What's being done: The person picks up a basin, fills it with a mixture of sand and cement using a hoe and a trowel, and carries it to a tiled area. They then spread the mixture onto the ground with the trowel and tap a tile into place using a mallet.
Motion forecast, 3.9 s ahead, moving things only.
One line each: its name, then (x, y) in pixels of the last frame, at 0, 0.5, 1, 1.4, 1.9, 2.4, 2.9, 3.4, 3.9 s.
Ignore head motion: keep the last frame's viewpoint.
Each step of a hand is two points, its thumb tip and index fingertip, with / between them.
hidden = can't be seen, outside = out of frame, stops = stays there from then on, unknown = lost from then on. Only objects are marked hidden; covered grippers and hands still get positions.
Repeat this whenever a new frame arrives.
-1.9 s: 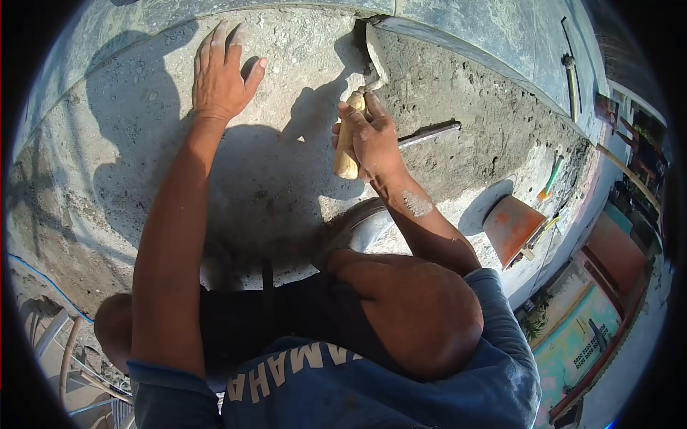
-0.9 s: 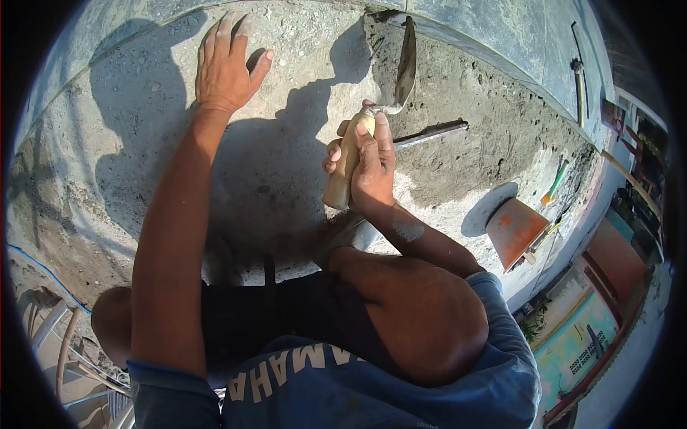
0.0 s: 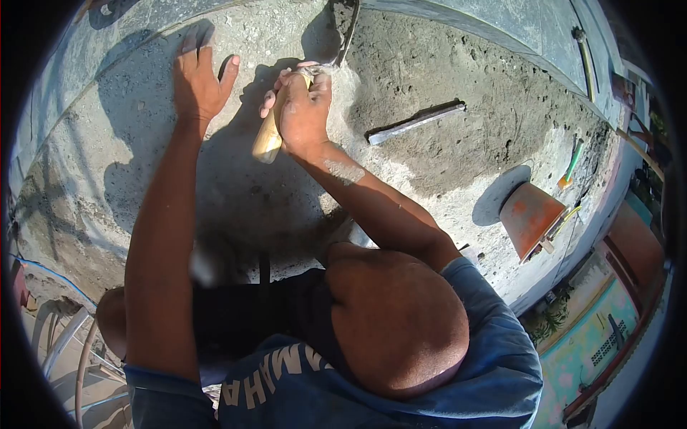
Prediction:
steel trowel with wooden handle: (320, 69) (327, 81) (319, 76) (336, 88) (333, 64) (330, 90) (303, 83) (365, 95) (418, 115)
right hand: (287, 74)/(300, 69) (293, 93)/(303, 81) (285, 89)/(297, 81) (302, 97)/(307, 93) (296, 65)/(301, 61) (295, 98)/(301, 90) (286, 91)/(295, 85) (376, 109)/(381, 103) (443, 146)/(455, 142)

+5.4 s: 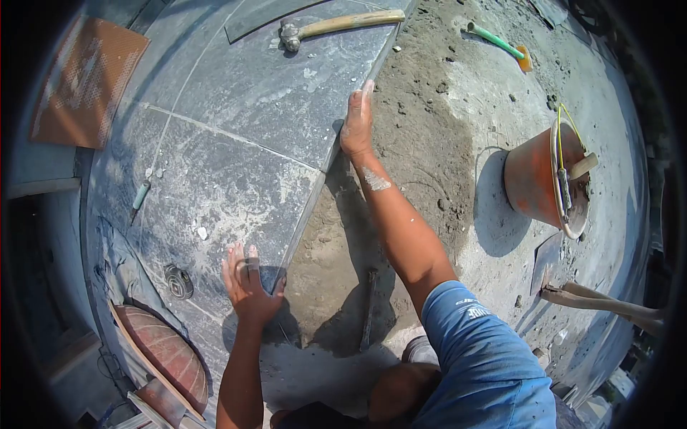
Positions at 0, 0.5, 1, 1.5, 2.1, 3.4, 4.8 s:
steel trowel with wooden handle: hidden (411, 252) (411, 252) (411, 252) (409, 260) (478, 115) (516, 44)
right hand: (353, 89)/(372, 81) (414, 26)/(385, 24) (408, 22)/(389, 28) (462, 158)/(470, 137) (436, 283)/(450, 271) (481, 116)/(487, 126) (486, 42)/(489, 49)

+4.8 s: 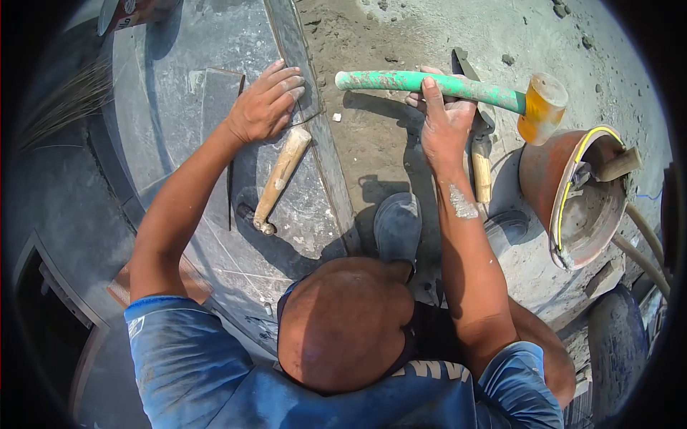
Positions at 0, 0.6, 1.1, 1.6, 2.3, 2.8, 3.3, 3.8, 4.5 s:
mallet with green handle and orange head: (456, 88) (438, 107) (430, 116) (416, 117) (417, 116) (413, 99) (402, 66) (406, 34) (459, 13)
right hand: (426, 80)/(437, 74) (395, 95)/(412, 90) (395, 102)/(410, 98) (386, 101)/(398, 98) (389, 104)/(404, 99) (384, 87)/(398, 83) (379, 55)/(387, 56) (373, 25)/(381, 26) outside

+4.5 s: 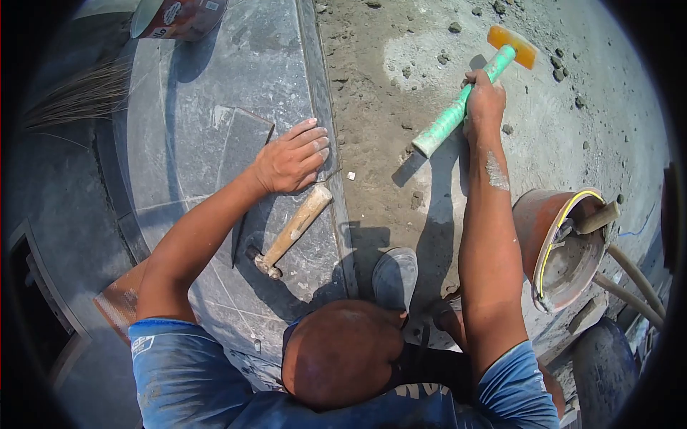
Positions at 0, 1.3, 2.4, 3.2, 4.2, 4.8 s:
mallet with green handle and orange head: (474, 92) (497, 93) (492, 98) stops
left hand: (314, 172)/(323, 153) (319, 33)/(306, 15) outside outside outside outside
right hand: (470, 73)/(470, 79) (492, 113)/(502, 116) unknown

